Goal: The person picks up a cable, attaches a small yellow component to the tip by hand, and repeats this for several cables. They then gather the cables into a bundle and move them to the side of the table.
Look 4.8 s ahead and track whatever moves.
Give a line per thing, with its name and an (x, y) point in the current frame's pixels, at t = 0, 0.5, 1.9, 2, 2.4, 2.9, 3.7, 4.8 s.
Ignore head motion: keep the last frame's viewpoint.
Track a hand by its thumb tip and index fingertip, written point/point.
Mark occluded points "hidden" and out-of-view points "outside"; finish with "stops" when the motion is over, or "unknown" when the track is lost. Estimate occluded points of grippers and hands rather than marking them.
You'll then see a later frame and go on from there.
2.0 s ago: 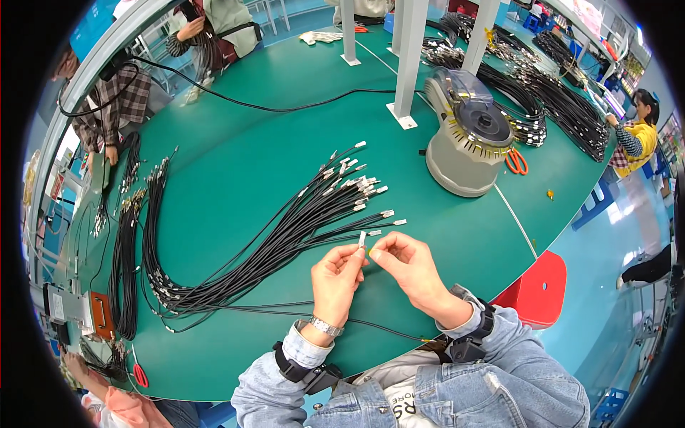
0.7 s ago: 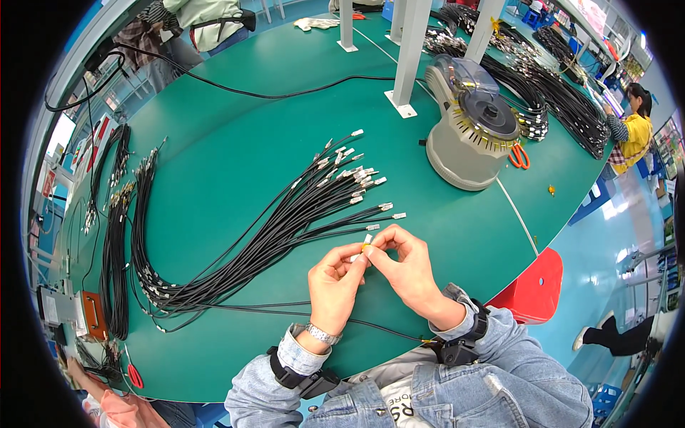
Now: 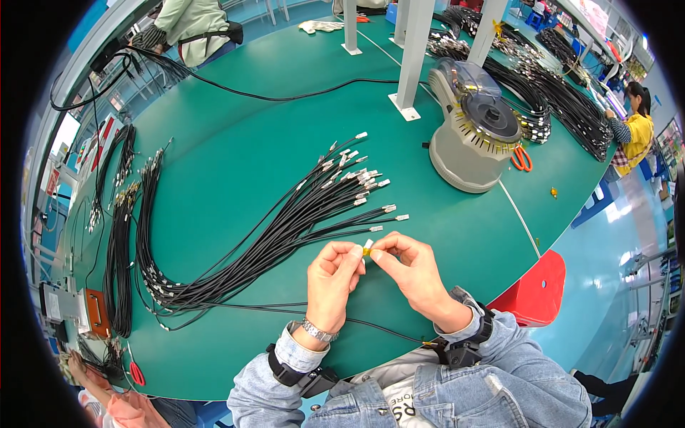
black cable with metal plug: (367, 248) (371, 245) (371, 248) (371, 247) (373, 249) (374, 251) (365, 270) (336, 267)
black cable with metal plug: (385, 330) (385, 330) (385, 330) (385, 330) (385, 330) (385, 330) (385, 330) (329, 304)
bundle of black cables: (248, 266) (248, 266) (248, 266) (248, 266) (248, 266) (248, 266) (248, 266) (227, 284)
small piece of yellow tape: (366, 251) (369, 249) (369, 250) (369, 250) (370, 251) (372, 254) (367, 267) (392, 276)
left hand: (359, 249)/(361, 252) (365, 256)/(362, 252) (365, 256)/(362, 253) (365, 255)/(362, 253) (363, 255)/(363, 259) (363, 256)/(366, 263) (356, 261)/(365, 283) (219, 304)/(195, 291)
right hand: (375, 255)/(373, 252) (379, 252)/(373, 250) (379, 257)/(375, 257) (379, 257)/(375, 258) (377, 257)/(373, 258) (375, 258)/(375, 257) (375, 266)/(372, 260) (407, 300)/(400, 296)

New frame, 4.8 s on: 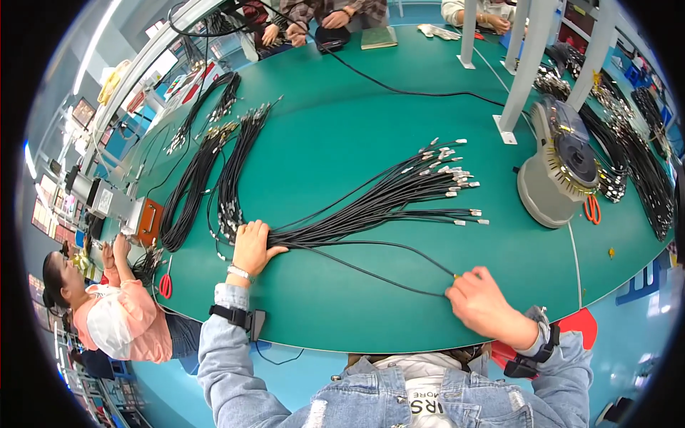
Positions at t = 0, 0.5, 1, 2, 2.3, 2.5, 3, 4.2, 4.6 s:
black cable with metal plug: (412, 249) (461, 239) stops
black cable with metal plug: (391, 282) (419, 265) (449, 267) (491, 266) (491, 266) (491, 266) (491, 266) hidden hidden
black cable with metal plug: hidden hidden hidden (492, 267) (487, 269) (488, 269) (486, 248) stops
bundle of black cables: (300, 235) (324, 245) (334, 244) (344, 234) stops
small piece of yellow tape: (455, 276) (474, 248) stops
small piece of yellow tape: hidden hidden hidden hidden hidden (590, 162) (604, 161) (486, 252) (486, 252)
left hand: (284, 251)/(266, 231) (305, 255)/(291, 234) (429, 203)/(433, 196) (486, 271)/(486, 275) (482, 275)/(483, 279) (482, 275)/(485, 278) (479, 255)/(482, 257) stops
right hand: (458, 303)/(454, 297) (477, 271)/(478, 264) (500, 280)/(504, 272) (610, 181)/(607, 176) (592, 156)/(591, 163) (591, 158)/(589, 164) (601, 162)/(598, 162) (488, 257)/(489, 258) (487, 259)/(489, 258)

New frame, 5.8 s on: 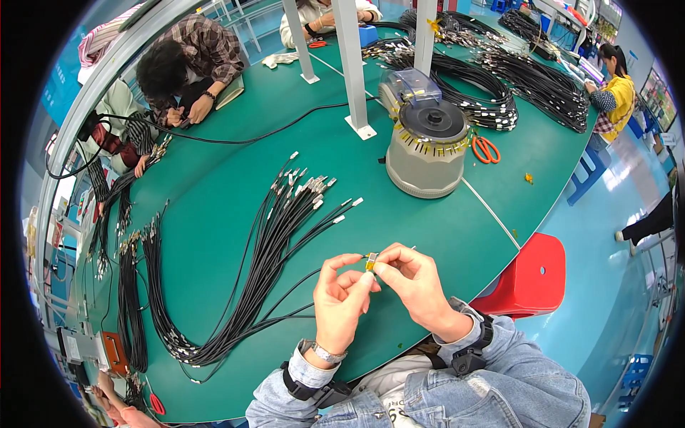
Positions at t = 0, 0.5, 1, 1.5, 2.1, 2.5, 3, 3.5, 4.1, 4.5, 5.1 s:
black cable with metal plug: (370, 263) (363, 262) (363, 261) (364, 262) (367, 263) (367, 268) (368, 281) (370, 302) stops
small piece of yellow tape: (369, 266) (363, 264) (364, 263) (365, 263) (366, 265) (367, 269) (371, 276) (408, 304) stops
small piece of yellow tape: hidden hidden hidden hidden hidden hidden hidden hidden (464, 114) (470, 88) (382, 212)
left hand: (364, 270)/(368, 271) (360, 275)/(359, 263) (359, 273)/(358, 262) (357, 272)/(356, 274) (356, 271)/(360, 277) (357, 272)/(364, 281) (362, 275)/(373, 293) (393, 293)/(392, 285) (327, 256)/(323, 249) (328, 255)/(323, 246) (335, 240)/(330, 234)

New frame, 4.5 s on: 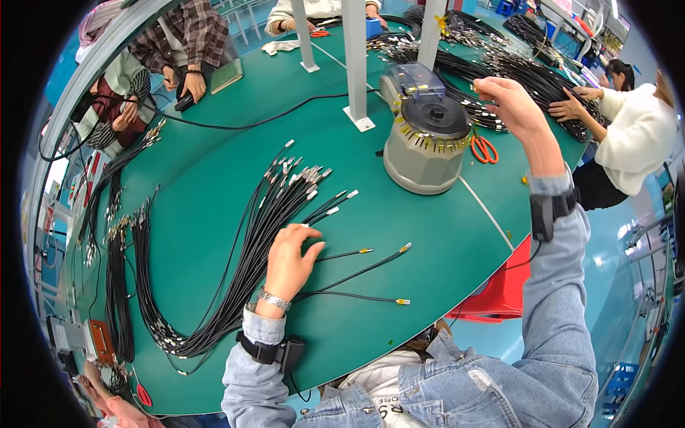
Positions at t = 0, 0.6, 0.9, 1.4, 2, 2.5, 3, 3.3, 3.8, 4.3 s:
black cable with metal plug: hidden hidden (325, 219) (341, 233) (345, 244) stops
small piece of yellow tape: (473, 87) (379, 205) (362, 209) (357, 239) (348, 248) stops
left hand: (320, 247)/(315, 239) (327, 232)/(322, 226) (318, 223)/(313, 219) (340, 249)/(343, 241) (342, 261)/(344, 247) (342, 262)/(344, 246) (342, 262)/(343, 247) (343, 262)/(344, 247) (335, 252)/(342, 258) (340, 257)/(336, 253)
right hand: (472, 88)/(470, 94) (384, 203)/(381, 206) (367, 210)/(363, 212) (357, 245)/(358, 241) (349, 252)/(354, 252) unknown

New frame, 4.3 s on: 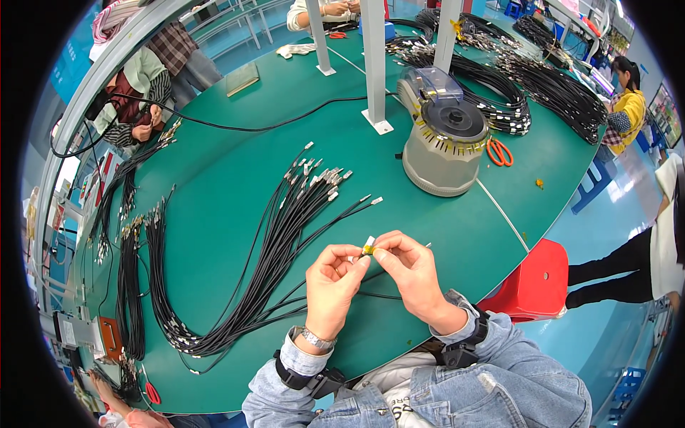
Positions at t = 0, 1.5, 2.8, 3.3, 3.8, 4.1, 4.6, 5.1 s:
black cable with metal plug: (368, 247) (370, 251) (361, 259) (380, 292) stops
black cable with metal plug: hidden hidden hidden hidden (358, 202) (358, 202) (357, 199) (362, 243)
small piece of yellow tape: (367, 250) (369, 253) (364, 256) (403, 293) stops
small piece of yellow tape: hidden hidden hidden hidden (483, 119) (489, 96) (435, 186) (363, 252)
left hand: (364, 257)/(360, 253) (362, 260)/(364, 261) (359, 258)/(369, 269) (381, 274)/(379, 265) (346, 236)/(343, 229) (349, 221)/(345, 212) (354, 206)/(349, 201) (356, 255)/(364, 250)
right hand: (378, 255)/(375, 253) (377, 255)/(373, 255) (379, 251)/(367, 249) (502, 117)/(496, 119) (483, 117)/(483, 121) (493, 96)/(489, 98) (444, 186)/(442, 190) (372, 254)/(373, 257)

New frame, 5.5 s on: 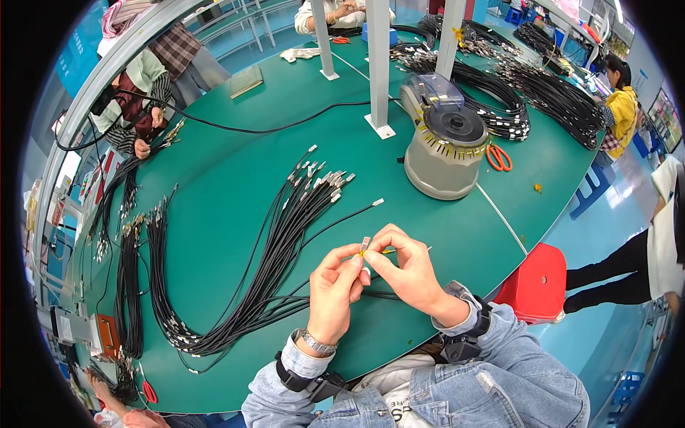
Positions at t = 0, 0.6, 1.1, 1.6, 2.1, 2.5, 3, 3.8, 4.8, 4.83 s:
black cable with metal plug: (364, 247) (366, 247) (367, 248) (367, 251) (367, 256) (367, 251) (365, 249) (365, 253) (365, 262) (364, 262)
left hand: (357, 259)/(364, 247) (358, 259)/(364, 247) (359, 260)/(365, 250) (360, 257)/(364, 262) (355, 257)/(363, 266) (360, 259)/(366, 267) (362, 262)/(361, 266) (357, 263)/(367, 268) (354, 261)/(372, 277) (355, 261)/(372, 277)

